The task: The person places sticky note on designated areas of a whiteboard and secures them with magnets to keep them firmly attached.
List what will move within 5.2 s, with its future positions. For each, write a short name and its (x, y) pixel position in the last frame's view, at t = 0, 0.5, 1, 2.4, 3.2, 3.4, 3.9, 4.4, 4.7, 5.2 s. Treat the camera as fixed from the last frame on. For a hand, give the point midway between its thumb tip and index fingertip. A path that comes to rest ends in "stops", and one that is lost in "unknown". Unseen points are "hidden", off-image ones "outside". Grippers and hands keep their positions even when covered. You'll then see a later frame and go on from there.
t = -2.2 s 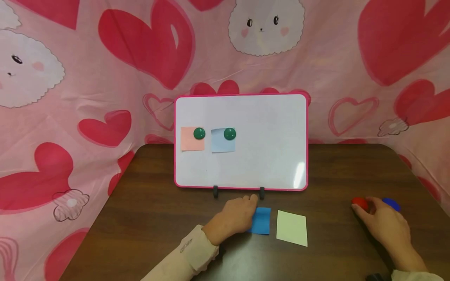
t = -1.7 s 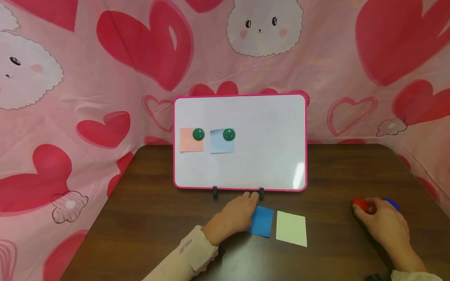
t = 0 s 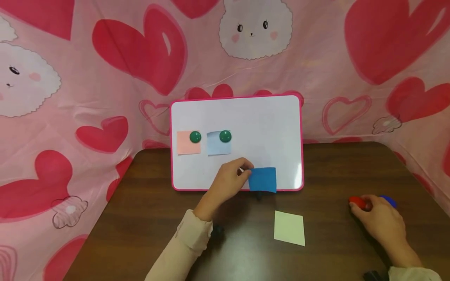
dark blue sticky note: (262, 180) (254, 162) (250, 152) (250, 142) (250, 147) (250, 147) (249, 142) stops
left hand: (252, 171) (245, 152) (241, 141) (241, 137) (243, 142) (242, 145) (242, 142) stops

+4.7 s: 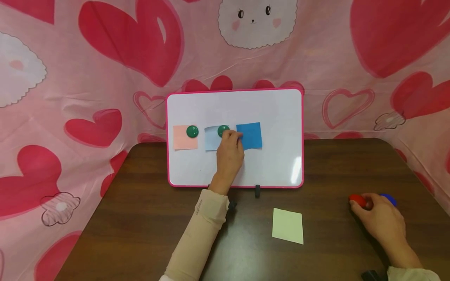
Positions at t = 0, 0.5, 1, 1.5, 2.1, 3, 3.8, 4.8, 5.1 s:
red round magnet: (358, 200) (358, 200) (358, 200) (358, 200) (358, 200) (358, 200) (347, 189) (299, 158) (285, 149)
right hand: (362, 200) (361, 200) (361, 201) (361, 200) (362, 200) (362, 201) (350, 190) (300, 160) (286, 151)

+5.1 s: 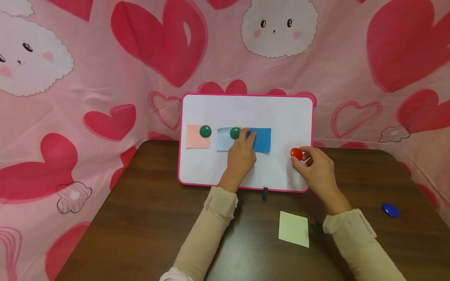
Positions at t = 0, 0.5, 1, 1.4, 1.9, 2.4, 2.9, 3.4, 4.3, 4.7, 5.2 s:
red round magnet: (297, 154) (274, 143) (264, 137) stops
left hand: (255, 139) (255, 140) (255, 140) (256, 140) (256, 139) (256, 139) (256, 140) (255, 143) (271, 181) (280, 202) (290, 221)
right hand: (297, 156) (274, 144) (263, 136) (264, 135) (266, 134) (264, 135) (270, 138) (319, 164) (409, 208) (403, 210) (400, 211)

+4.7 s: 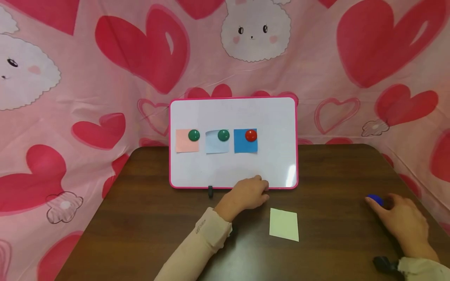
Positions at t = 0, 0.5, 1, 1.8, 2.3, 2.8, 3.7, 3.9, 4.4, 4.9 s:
light green sticky note: (284, 224) (284, 224) (284, 224) (284, 225) (288, 232) (287, 214) (280, 170) (280, 165) (274, 151) (276, 143)
left hand: (268, 199) (278, 217) (280, 218) (280, 215) (290, 218) (288, 203) (273, 160) (273, 156) (267, 142) (266, 134)

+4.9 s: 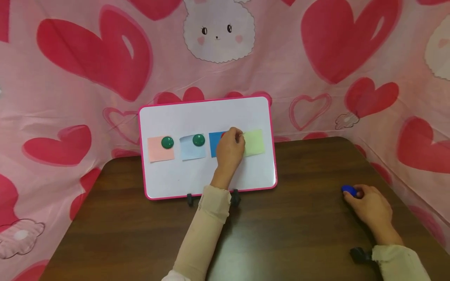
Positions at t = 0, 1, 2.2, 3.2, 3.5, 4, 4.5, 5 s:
blue round magnet: (349, 190) (349, 190) (349, 190) (348, 189) (344, 187) (326, 178) (309, 167) (292, 154)
left hand: (241, 135) (242, 131) (255, 146) (255, 144) (252, 144) (252, 146) (251, 148) (250, 150)
right hand: (354, 192) (353, 192) (353, 193) (352, 191) (349, 189) (329, 180) (311, 170) (294, 156)

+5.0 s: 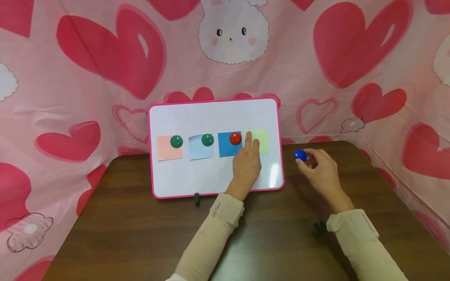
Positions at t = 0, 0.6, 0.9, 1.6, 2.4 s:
blue round magnet: (300, 156) (276, 142) (270, 138) (263, 136) (262, 136)
right hand: (302, 158) (278, 144) (271, 139) (265, 137) (264, 137)

